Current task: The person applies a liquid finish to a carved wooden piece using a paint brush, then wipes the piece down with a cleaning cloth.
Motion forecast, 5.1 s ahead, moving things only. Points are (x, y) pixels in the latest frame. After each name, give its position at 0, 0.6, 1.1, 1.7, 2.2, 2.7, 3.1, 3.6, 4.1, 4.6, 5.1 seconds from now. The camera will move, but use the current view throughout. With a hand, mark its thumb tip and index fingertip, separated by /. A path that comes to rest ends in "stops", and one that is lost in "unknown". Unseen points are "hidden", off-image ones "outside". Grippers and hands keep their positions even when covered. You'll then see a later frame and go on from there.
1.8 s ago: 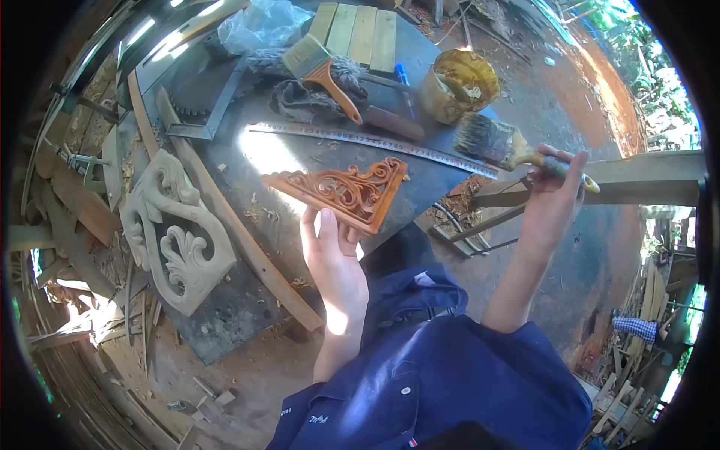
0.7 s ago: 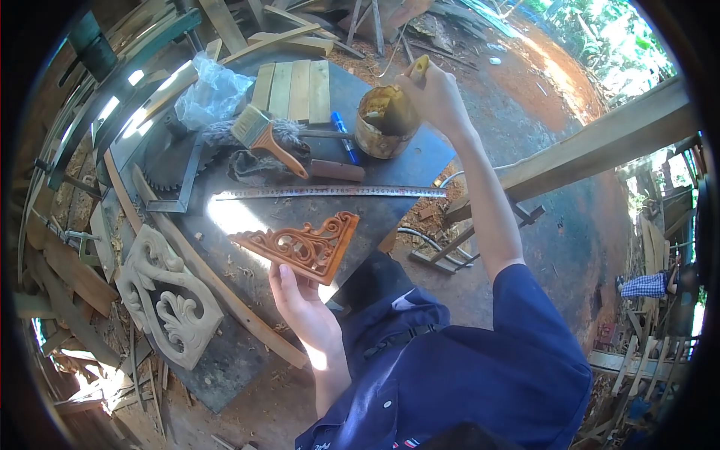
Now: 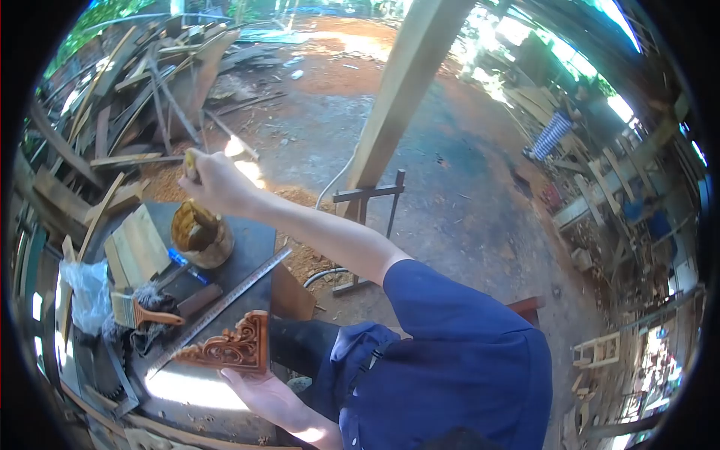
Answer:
triangular carved wooden bracket: (234, 349) (251, 297) (213, 364) (197, 384) (190, 398) (189, 409) (190, 420) (231, 420) (188, 269) (182, 253) (175, 259)
yellow-handled paint brush: (197, 202) (222, 162) (207, 211) (209, 329) (208, 317) (205, 337) (200, 327) (220, 333) (183, 192) (202, 162) (199, 174)
left hand: (221, 371)/(216, 349) (233, 313)/(237, 289) (184, 368)/(181, 348) (181, 390)/(179, 380) (185, 398)/(176, 390) (187, 405)/(177, 404) (193, 416)/(179, 424) (242, 424)/(234, 437) (198, 284)/(189, 292) (189, 258)/(176, 265) (182, 260)/(168, 269)
right hand: (185, 179)/(195, 174) (215, 144)/(225, 142) (187, 218)/(187, 220) (196, 286)/(207, 284) (194, 272)/(205, 276) (181, 298)/(193, 301) (173, 283)/(185, 290) (199, 283)/(205, 294) (187, 123)/(190, 137) (210, 124)/(211, 138) (201, 135)/(203, 147)

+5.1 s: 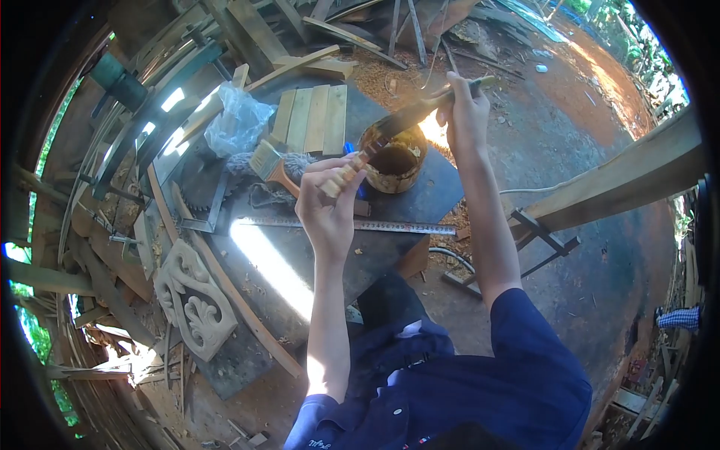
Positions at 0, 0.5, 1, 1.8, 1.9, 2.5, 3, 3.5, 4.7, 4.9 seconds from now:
triangular carved wooden bracket: (354, 169) (346, 150) (369, 143) (370, 153) (373, 152) (373, 152) (371, 160) (366, 158) (326, 123) (328, 113)
yellow-handled paint brush: (428, 107) (437, 101) (427, 98) (427, 91) (427, 94) (433, 97) (433, 113) (437, 114) (414, 127) (415, 131)
left hand: (361, 174)/(341, 173) (333, 139)/(317, 126) (356, 116)/(356, 102) (363, 125)/(363, 111) (363, 122)/(363, 110) (363, 126)/(365, 111) (364, 133)/(369, 117) (354, 132)/(361, 122) (319, 127)/(300, 124) (323, 124)/(305, 124)
right hand: (452, 75)/(447, 87) (467, 76)/(461, 85) (454, 69)/(450, 80) (457, 67)/(450, 76) (456, 71)/(450, 80) (473, 79)/(465, 89) (468, 93)/(462, 104) (477, 96)/(467, 108) (413, 114)/(415, 114) (414, 118)/(417, 117)

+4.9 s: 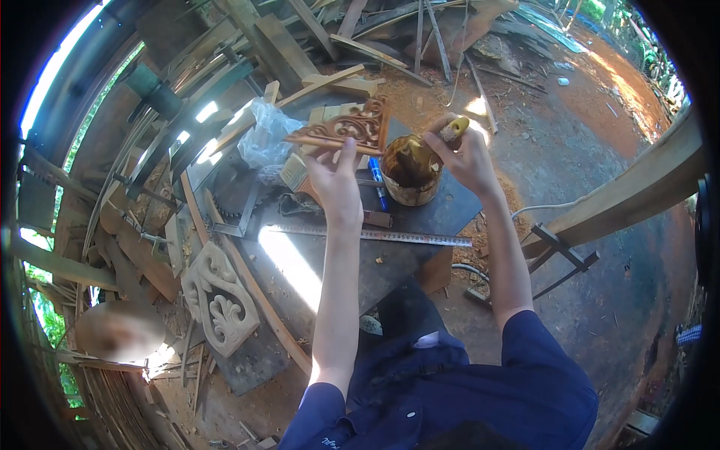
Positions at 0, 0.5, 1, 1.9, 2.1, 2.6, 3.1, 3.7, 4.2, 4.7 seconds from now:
triangular carved wooden bracket: (351, 130) (377, 134) (371, 140) (379, 125) (383, 121) (382, 115) (377, 113) (382, 114) (363, 112) (399, 117)
yellow-handled paint brush: (430, 146) (433, 143) (435, 144) (447, 120) (454, 119) (459, 129) (451, 124) (453, 130) (452, 116) (474, 135)
left hand: (347, 140)/(331, 140) (382, 146)/(361, 144) (376, 149)/(357, 148) (370, 141)/(367, 136) (374, 137)/(373, 136) (374, 127)/(376, 124) (370, 128)/(371, 126) (373, 129)/(370, 123) (362, 125)/(367, 119) (376, 113)/(380, 105)
right hand: (429, 135)/(432, 134) (431, 129)/(434, 132) (438, 128)/(440, 131) (484, 94)/(480, 91) (496, 100)/(493, 96) (486, 107)/(485, 105) (485, 110)/(484, 107) (483, 111)/(482, 109) (476, 104)/(475, 102) (487, 114)/(481, 119)

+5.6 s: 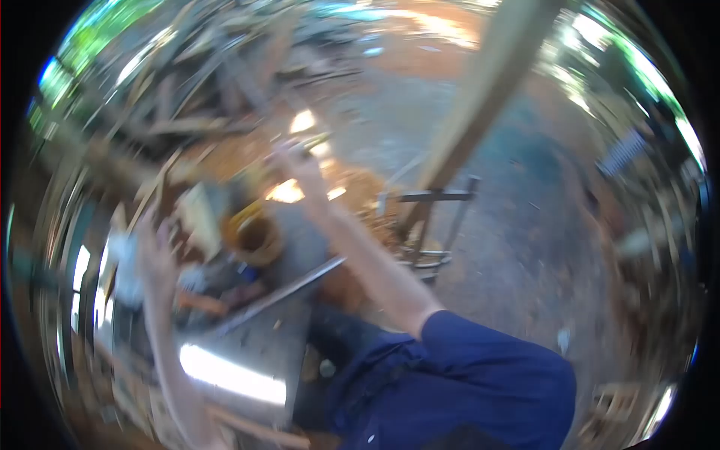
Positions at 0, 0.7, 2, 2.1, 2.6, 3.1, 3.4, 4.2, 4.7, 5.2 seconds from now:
triangular carved wooden bracket: (158, 208) (178, 268) (193, 233) (194, 234) (194, 232) (192, 236) (195, 240) (199, 232) stops
yellow-handled paint brush: (270, 169) (234, 228) (244, 212) (244, 208) (244, 205) (251, 186) (242, 188) (256, 174) (259, 177) (254, 203)
left hand: (161, 225)/(156, 206) (183, 284)/(166, 257) (200, 257)/(188, 233) (200, 257)/(188, 234) (199, 256)/(187, 234) (194, 248)/(184, 235) (201, 239)/(189, 222) (205, 247)/(191, 227) stops
right hand: (279, 146)/(274, 152) (222, 220)/(230, 215) (233, 196)/(244, 197) (234, 196)/(245, 195) (235, 195)/(246, 195) (268, 149)/(271, 151) (265, 155)/(271, 159) (276, 149)/(281, 154) (281, 155)/(287, 161) (279, 175)/(285, 180)

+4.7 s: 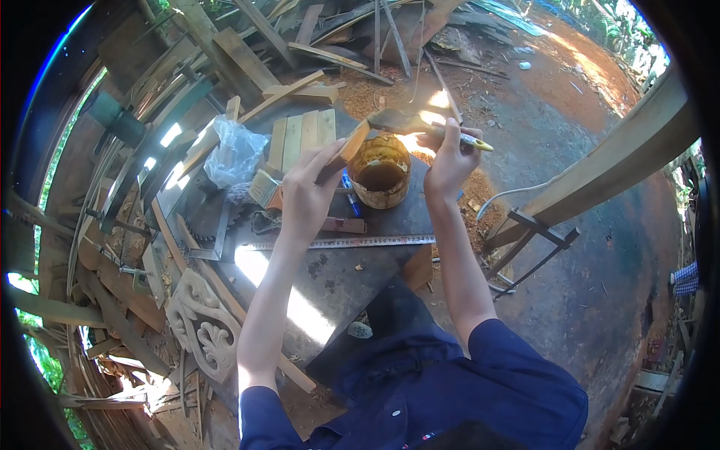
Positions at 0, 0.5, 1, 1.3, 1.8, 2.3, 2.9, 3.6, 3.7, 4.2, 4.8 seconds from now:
triangular carved wooden bracket: (347, 150) (348, 145) (342, 156) (347, 148) (341, 160) (342, 160) (339, 177) (318, 162) (323, 160) (337, 159) (328, 138)
yellow-handled paint brush: (422, 128) (411, 148) (422, 130) (410, 156) (420, 137) (418, 138) (415, 144) (428, 137) (429, 138) (428, 145) (393, 188)
left hand: (340, 170)/(342, 140) (342, 167)/(341, 140) (338, 175)/(336, 148) (342, 172)/(342, 144) (339, 178)/(336, 151) (334, 180)/(334, 150) (330, 198)/(334, 166) (299, 165)/(324, 151) (303, 161)/(325, 147) (331, 164)/(326, 146) (301, 142)/(336, 127)
right hand: (452, 120)/(454, 128) (447, 136)/(449, 143) (451, 120)/(452, 126) (450, 145)/(452, 154) (460, 125)/(457, 129) (437, 130)/(442, 138) (452, 127)/(452, 135) (462, 131)/(460, 136) (464, 131)/(461, 138) (464, 138)/(463, 145) (430, 174)/(434, 177)

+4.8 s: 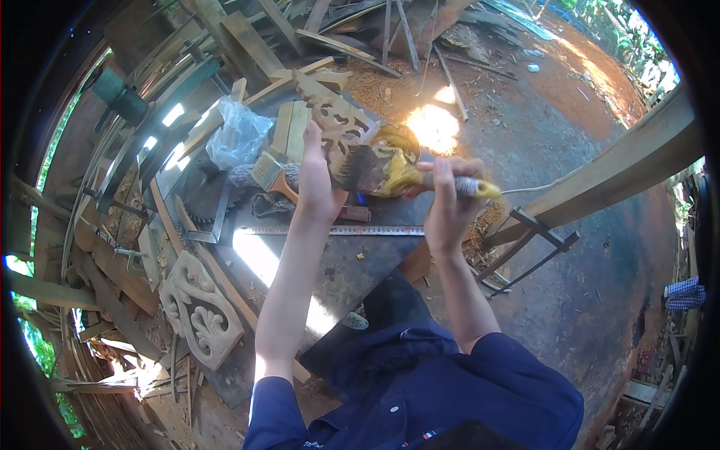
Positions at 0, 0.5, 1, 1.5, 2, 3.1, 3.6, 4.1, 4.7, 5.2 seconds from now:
triangular carved wooden bracket: (340, 121) (343, 122) (341, 123) (345, 134) (345, 147) (358, 158) (363, 163) (359, 165) (352, 167) (346, 177)
yellow-handled paint brush: (405, 175) (405, 174) (412, 156) (415, 140) (436, 123) (421, 92) (420, 99) (416, 111) (393, 151) (400, 133)
left hand: (312, 124)/(348, 111) (325, 121)/(353, 109) (320, 122)/(351, 110) (321, 129)/(354, 118) (315, 134)/(350, 127) (313, 124)/(361, 136) (321, 127)/(367, 138) (320, 125)/(364, 136) (309, 126)/(358, 136) (301, 136)/(347, 140)
right hand: (443, 163)/(448, 167) (444, 162)/(448, 169) (448, 147)/(452, 154) (452, 131)/(450, 137) (467, 117)/(467, 122) (447, 70)/(450, 77) (447, 78)/(449, 85) (445, 94)/(447, 102) (433, 126)/(433, 131) (443, 107)/(441, 113)

